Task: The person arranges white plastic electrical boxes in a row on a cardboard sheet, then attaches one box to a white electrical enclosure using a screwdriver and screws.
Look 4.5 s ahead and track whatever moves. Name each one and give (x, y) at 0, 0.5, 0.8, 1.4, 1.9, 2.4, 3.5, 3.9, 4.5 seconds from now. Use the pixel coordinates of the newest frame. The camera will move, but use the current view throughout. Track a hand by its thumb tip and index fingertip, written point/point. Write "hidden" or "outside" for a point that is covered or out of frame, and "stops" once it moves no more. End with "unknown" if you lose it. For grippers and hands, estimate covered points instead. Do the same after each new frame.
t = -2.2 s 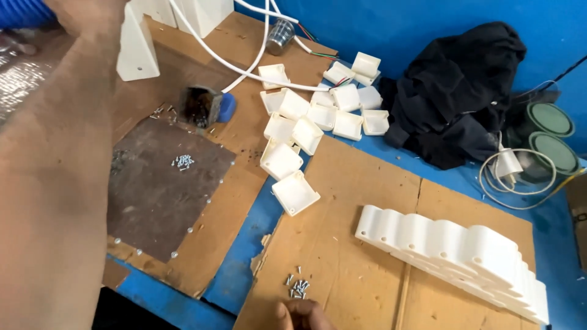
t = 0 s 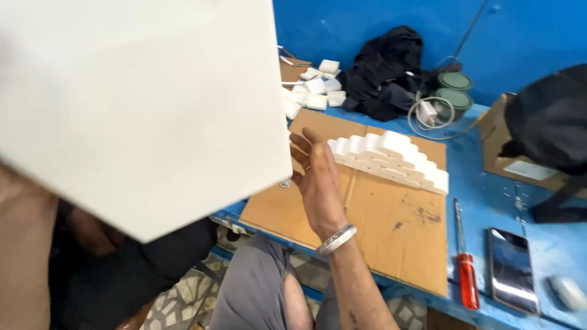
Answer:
white electrical enclosure with cable: hidden (173, 167) (212, 160) (267, 262) (279, 279) (313, 256) (333, 169) (332, 171) (328, 171)
right hand: (303, 154)/(303, 132) (264, 219)/(255, 192) (303, 248)/(269, 235) (341, 255)/(301, 236) (372, 251)/(342, 231) (432, 242)/(394, 205) (315, 153)/(341, 126) (319, 158)/(342, 128) (394, 238)/(393, 229)

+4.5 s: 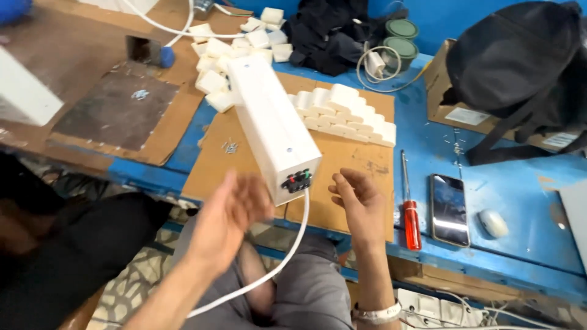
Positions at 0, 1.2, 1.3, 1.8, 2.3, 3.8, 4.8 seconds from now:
small white plastic box: (344, 95) (343, 87) (344, 83) (352, 195) (354, 192) (337, 190) (339, 189)
left hand: (228, 176)/(260, 183) (308, 90)/(314, 80) (307, 90)/(314, 81) (309, 93)/(315, 85) (309, 98)/(313, 92) (225, 137)/(227, 132) (224, 142)/(223, 140)
right hand: (340, 178)/(340, 171) (336, 103)/(352, 65) (336, 99)/(352, 61) (359, 181)/(375, 174) (351, 208)/(369, 177) (325, 201)/(352, 181) (330, 202)/(352, 178)

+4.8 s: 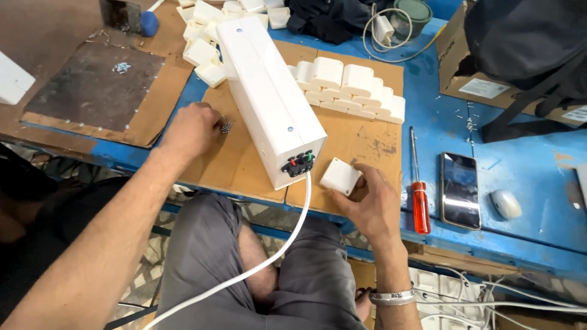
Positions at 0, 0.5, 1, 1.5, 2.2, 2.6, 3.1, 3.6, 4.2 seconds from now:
small silver screw: hidden hidden hidden hidden (375, 121) (386, 119) (389, 128) hidden hidden
left hand: (215, 128)/(213, 125) (217, 129)/(213, 124) (219, 122)/(213, 117) (374, 110)/(375, 102) (386, 111)/(378, 114) (388, 113)/(387, 114) (386, 114)/(383, 118) (374, 122)/(375, 120) (372, 123)/(375, 118)
right hand: (331, 192)/(355, 166) (334, 189)/(356, 166) (335, 191)/(358, 168) (373, 126)/(387, 108) (377, 125)/(380, 118) (386, 126)/(386, 120) (389, 133)/(390, 130) (350, 151)/(350, 146) (341, 152)/(340, 147)

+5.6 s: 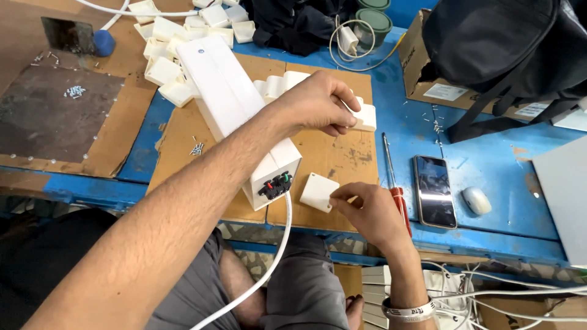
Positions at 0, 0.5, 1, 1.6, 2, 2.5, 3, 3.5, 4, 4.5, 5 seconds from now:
small white plastic box: (319, 192) (319, 192) (319, 190) (367, 141) (361, 130) (358, 100) (357, 73) (359, 75) (356, 178) (329, 193) (320, 196)
red-handled screwdriver: (396, 189) (396, 189) (396, 189) (396, 189) (396, 189) (396, 201) (390, 230) (375, 240) (402, 248) (423, 265) (410, 267)
left hand: (352, 122)/(355, 111) (352, 123)/(354, 110) (362, 112)/(359, 107) (378, 119)/(374, 119) (360, 135)/(364, 123) (359, 101)/(360, 90) (365, 75)/(359, 64) (377, 79)/(367, 71) (350, 174)/(358, 171) (323, 201)/(328, 190) (318, 208)/(311, 196)
right hand: (333, 202)/(334, 197) (333, 206)/(337, 198) (317, 209)/(326, 174) (344, 149)/(393, 126) (378, 187)/(398, 176) (398, 210)/(413, 201) (388, 237)/(389, 224) (375, 250)/(372, 236) (398, 273)/(409, 249) (437, 290)/(444, 270) (413, 297)/(412, 271)

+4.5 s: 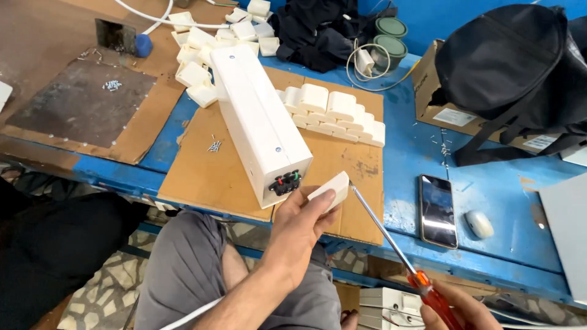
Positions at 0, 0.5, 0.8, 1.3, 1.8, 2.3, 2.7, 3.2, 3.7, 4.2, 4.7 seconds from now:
white electrical enclosure with cable: (259, 123) (259, 123) (259, 123) (259, 123) (259, 123) (265, 115) (267, 109) (262, 109) stops
small white plastic box: (330, 192) (322, 194) (308, 190) (295, 182) (296, 182) (304, 174) (316, 156) stops
red-handled screwdriver: (415, 273) (401, 270) (383, 260) (367, 247) (365, 251) (372, 234) (389, 201) (379, 202) (376, 210) stops
left hand: (324, 194)/(329, 187) (319, 201)/(313, 192) (305, 198)/(299, 191) (292, 191)/(291, 187) (288, 188)/(292, 185) (287, 172)/(296, 172) (302, 159)/(307, 159) (305, 161)/(308, 166) (298, 169)/(305, 168) stops
right hand: (426, 299)/(435, 281) (403, 304)/(404, 280) (395, 290)/(408, 272) (381, 284)/(393, 265) (382, 284)/(395, 268) (393, 267)/(393, 249) (407, 231)/(409, 217) (408, 221)/(401, 217) (404, 229)/(400, 225) (405, 225)/(404, 225) (412, 225)/(401, 237)

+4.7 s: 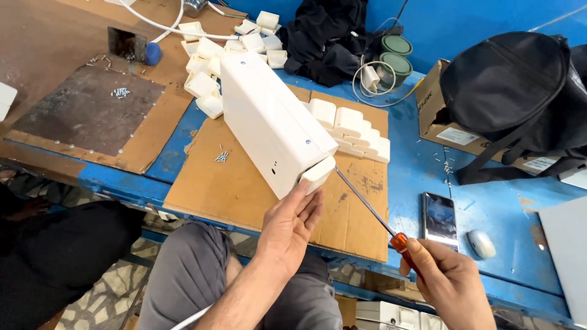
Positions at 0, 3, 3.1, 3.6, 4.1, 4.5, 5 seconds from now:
small white plastic box: (318, 173) (305, 174) stops
red-handled screwdriver: (394, 237) (376, 280) (373, 277) (337, 286) (336, 280) stops
left hand: (302, 185)/(309, 184) (203, 148)/(197, 140) (211, 146)/(202, 142) (268, 198)/(278, 195) (268, 198)/(279, 192) (271, 198)/(283, 196) (274, 201)/(284, 200)
right hand: (417, 246)/(405, 257) (375, 290)/(377, 287) (372, 289)/(377, 284) (335, 295)/(349, 287) (334, 291)/(346, 280) (334, 292)/(345, 281) (335, 297)/(353, 278)

